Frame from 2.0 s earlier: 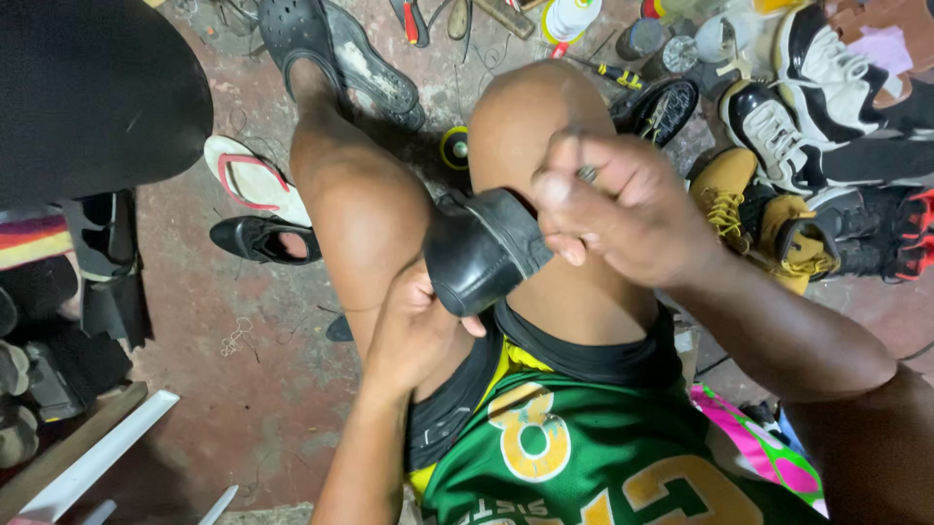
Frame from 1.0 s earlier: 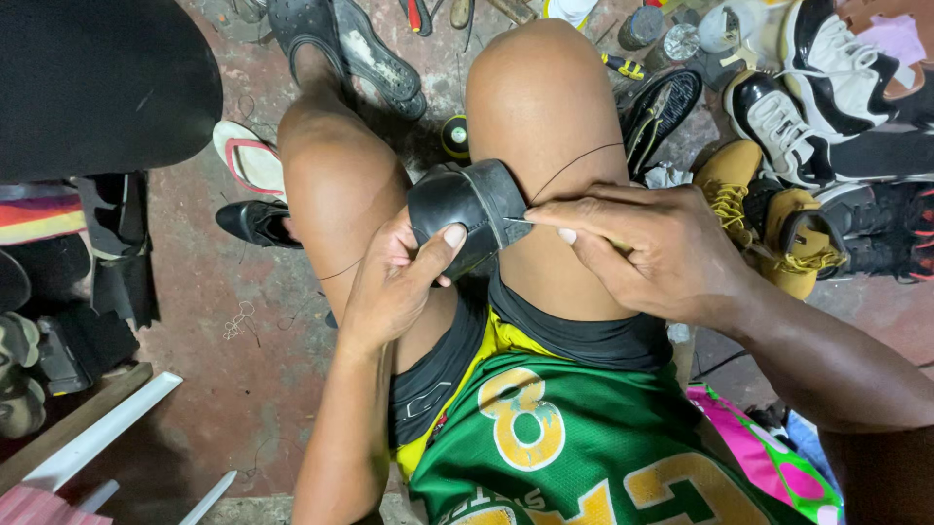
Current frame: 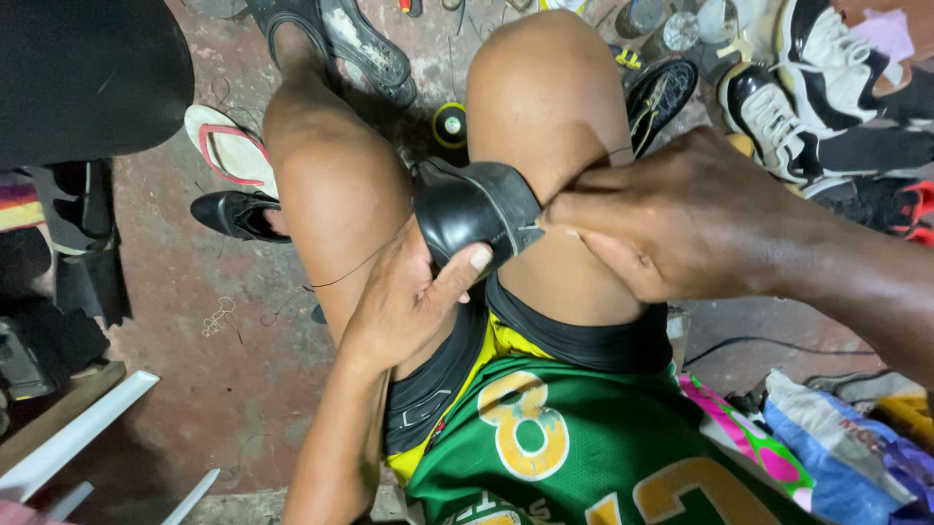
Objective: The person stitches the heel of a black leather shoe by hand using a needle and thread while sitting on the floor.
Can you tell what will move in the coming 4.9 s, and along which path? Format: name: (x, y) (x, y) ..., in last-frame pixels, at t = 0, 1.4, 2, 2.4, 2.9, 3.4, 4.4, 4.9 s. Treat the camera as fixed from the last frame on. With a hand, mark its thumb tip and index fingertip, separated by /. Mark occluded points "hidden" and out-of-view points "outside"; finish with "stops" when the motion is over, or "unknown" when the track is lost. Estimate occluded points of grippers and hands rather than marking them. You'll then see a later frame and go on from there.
black leather shoe: (474, 213) (459, 266) (468, 268) (461, 254) (476, 220) (487, 229) (458, 240) (458, 240)
brass-handled stitching awl: (541, 223) (579, 220) (604, 215) (546, 235) (543, 231) hidden hidden (609, 236)
black thread: (358, 265) (350, 303) (378, 306) (335, 309) (343, 293) (349, 284) (570, 195) (554, 198)
left hand: (485, 246)/(471, 212) (187, 357)/(178, 371) (387, 334)/(372, 333) (427, 257)/(449, 245) (474, 255)/(480, 261) (479, 260)/(486, 259) (405, 268)/(397, 246) (525, 257)/(514, 249)
right hand: (586, 233)/(552, 219) (562, 237)/(568, 215) (572, 229)/(582, 215) (555, 252)/(562, 227) (555, 247)/(567, 225) (591, 247)/(582, 227) (636, 200)/(738, 160) (575, 271)/(633, 219)

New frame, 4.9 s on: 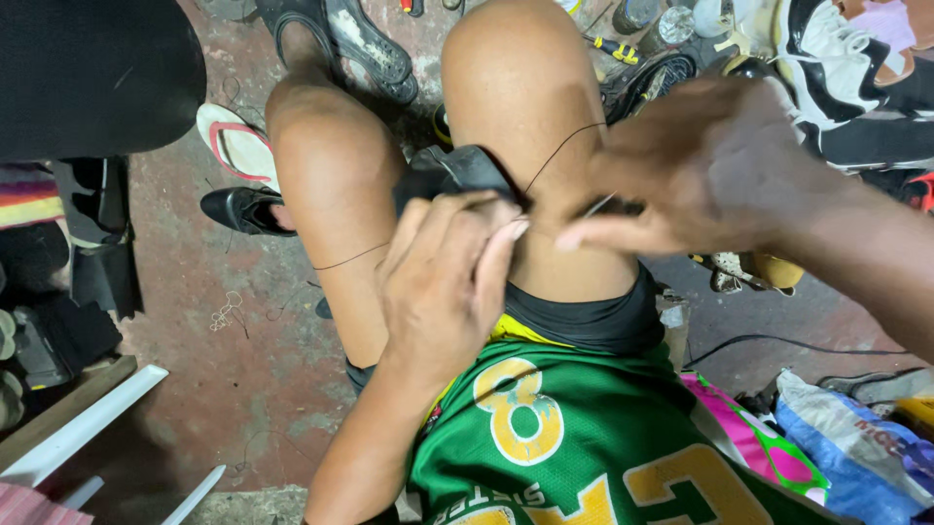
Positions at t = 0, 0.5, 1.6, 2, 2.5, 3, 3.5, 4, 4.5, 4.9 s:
black leather shoe: (455, 178) (455, 178) (486, 202) (442, 215) (424, 219) (439, 219) (465, 204) stops
brass-handled stitching awl: (601, 204) (641, 203) (514, 248) (543, 216) (535, 220) (552, 205) (610, 178) (580, 178) (639, 108) (531, 135)
black thread: (547, 165) (544, 228) (536, 102) (530, 109) (522, 117) (532, 115) (531, 103) (526, 103) (573, 176) (469, 147)
left hand: (517, 219)/(506, 209) (504, 252)/(484, 157) (516, 245)/(467, 154) (390, 276)/(386, 285) (420, 284)/(383, 310) (254, 302)/(206, 294) (439, 230)/(439, 234) (446, 226)/(427, 257) (446, 232)/(445, 216) (458, 244)/(433, 265)
right hand: (568, 239)/(625, 186) (582, 237)/(586, 228) (546, 230)/(518, 203) (503, 277)/(496, 184) (480, 259)/(476, 196) (497, 253)/(494, 183) (627, 236)/(588, 110) (541, 218)/(555, 194) (633, 135)/(602, 172) (518, 170)/(540, 195)

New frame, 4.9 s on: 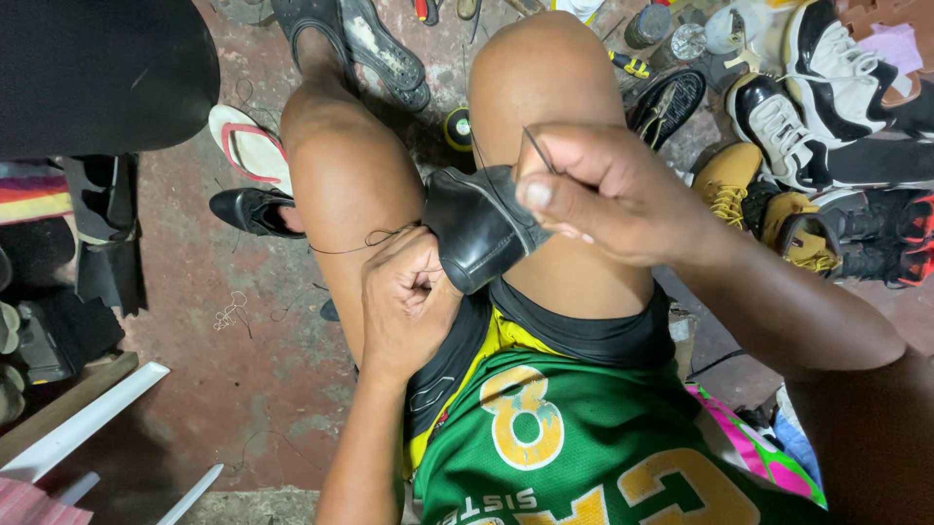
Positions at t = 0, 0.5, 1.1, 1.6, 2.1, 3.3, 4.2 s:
black leather shoe: (479, 226) (477, 222) (464, 193) (470, 189) (463, 191) (459, 192) (470, 205)
brass-handled stitching awl: (546, 157) (573, 175) (810, 121) (535, 226) (537, 223) hidden (585, 216)
black thread: (485, 168) (378, 240) (580, 171) (580, 171) (580, 171) (580, 171) (367, 277)
left hand: (469, 259)/(444, 279) (445, 293)/(450, 289) (486, 242)/(483, 226) (487, 237)/(485, 215) (492, 246)/(475, 214) (491, 244)/(471, 204) (281, 308)/(301, 302)
right hand: (532, 191)/(552, 215) (525, 188)/(554, 200) (831, 81)/(773, 125) (587, 241)/(545, 213) (591, 269)/(553, 226) (537, 228)/(542, 210) (558, 229)/(568, 212)

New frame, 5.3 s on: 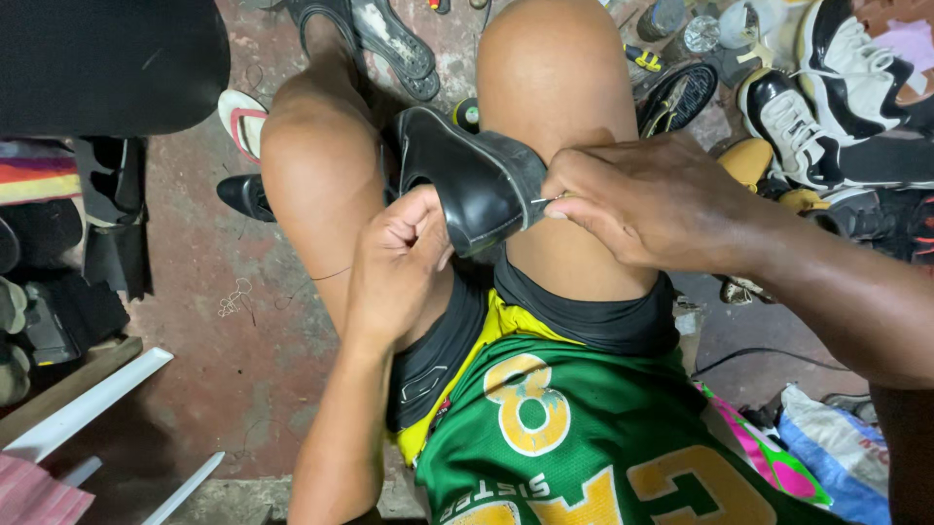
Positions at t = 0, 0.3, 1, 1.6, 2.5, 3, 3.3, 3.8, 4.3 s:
black leather shoe: (470, 182) (468, 176) (481, 172) (491, 168) (465, 152) stops
brass-handled stitching awl: (555, 198) (543, 200) (571, 186) (597, 172) (595, 199) (594, 213) (621, 196) (610, 204) (600, 210)
black thread: (333, 274) (334, 266) (349, 247) (584, 165) (575, 194) (520, 202) (547, 211) (525, 227) (570, 125)
left hand: (455, 211)/(472, 212) (467, 223)/(468, 236) (478, 224)/(471, 236) (480, 207)/(492, 212) (566, 229)/(545, 189) (493, 203)/(487, 197) (453, 221)/(456, 161) (545, 242)/(465, 115) (547, 230)/(457, 97)
right hand: (555, 218)/(560, 194) (553, 215)/(566, 195) (545, 227)/(575, 189) (564, 216)/(646, 165) (609, 212)/(690, 175) (555, 260)/(561, 180) (586, 226)/(589, 216) (558, 169)/(566, 153) (628, 201)/(609, 179)

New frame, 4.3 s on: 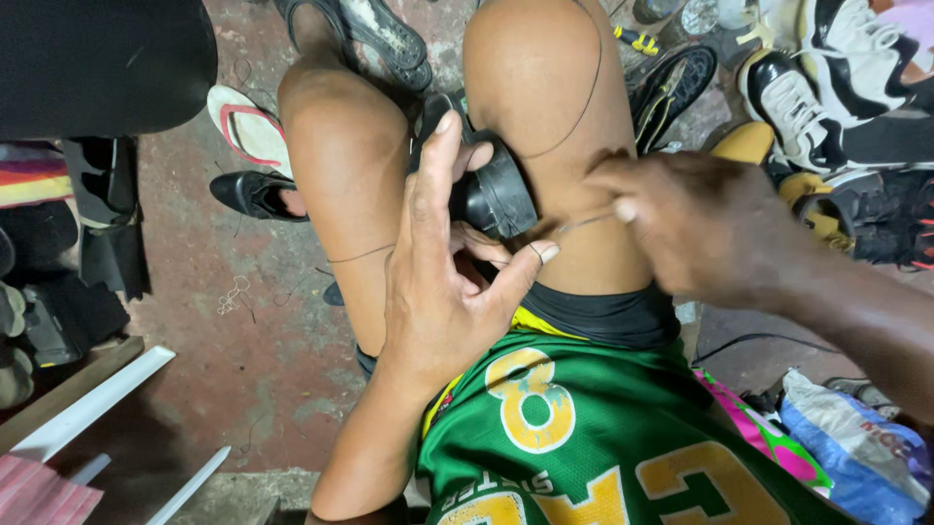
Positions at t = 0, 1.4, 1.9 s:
black leather shoe: (485, 182) (462, 176) (449, 175)
brass-handled stitching awl: (598, 217) (557, 222) (556, 217)
black thread: (562, 139) (410, 249) (386, 243)
left hand: (542, 246)/(440, 117) (329, 284)/(355, 299) (335, 262)/(300, 307)
right hand: (626, 208)/(606, 185) (491, 242)/(497, 183) (491, 241)/(502, 186)

